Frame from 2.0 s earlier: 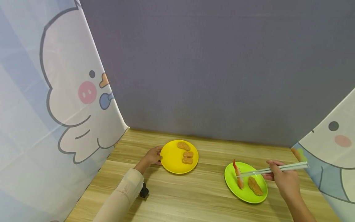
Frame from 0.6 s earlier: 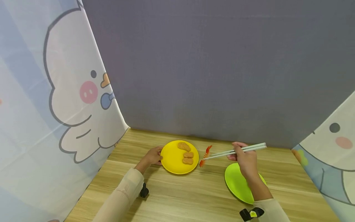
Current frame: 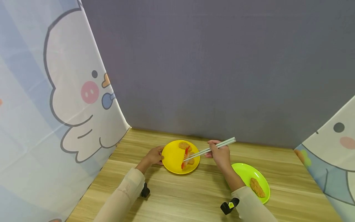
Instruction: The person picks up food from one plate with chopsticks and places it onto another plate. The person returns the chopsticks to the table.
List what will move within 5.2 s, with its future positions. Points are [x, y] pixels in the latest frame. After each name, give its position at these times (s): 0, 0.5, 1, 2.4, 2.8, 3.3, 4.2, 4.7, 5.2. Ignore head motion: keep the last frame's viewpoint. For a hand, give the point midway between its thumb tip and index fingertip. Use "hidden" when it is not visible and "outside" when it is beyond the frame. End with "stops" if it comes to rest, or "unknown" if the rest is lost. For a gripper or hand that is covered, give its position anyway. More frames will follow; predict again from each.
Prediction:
pair of pale chopsticks: [209, 150] [204, 148] [201, 149] [202, 152] [209, 149] [226, 151] [271, 161] [290, 174] [287, 178]
right hand: [210, 145] [203, 143] [201, 144] [201, 147] [208, 144] [224, 145] [270, 155] [287, 166] [286, 171]

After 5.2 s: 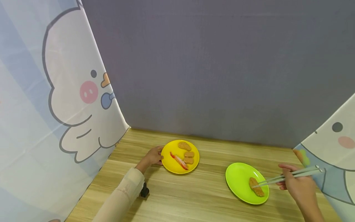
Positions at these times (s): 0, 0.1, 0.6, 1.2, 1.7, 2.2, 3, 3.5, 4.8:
pair of pale chopsticks: [287, 178] [286, 178] [280, 178] [284, 177] [280, 172] [266, 163] [233, 149] [210, 146] [199, 146]
brown toy chicken wing: [256, 187] [256, 187] [255, 184] [254, 182] [249, 173] [235, 165] [207, 151] [189, 150] [174, 150]
right hand: [286, 170] [285, 170] [281, 172] [284, 172] [278, 165] [264, 156] [232, 143] [210, 140] [196, 141]

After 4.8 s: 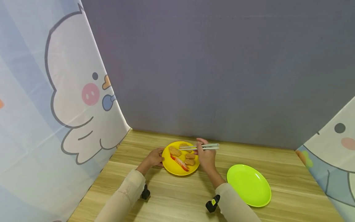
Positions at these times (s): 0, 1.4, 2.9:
pair of pale chopsticks: [200, 147] [221, 175] [215, 194]
right hand: [197, 143] [213, 175] [216, 200]

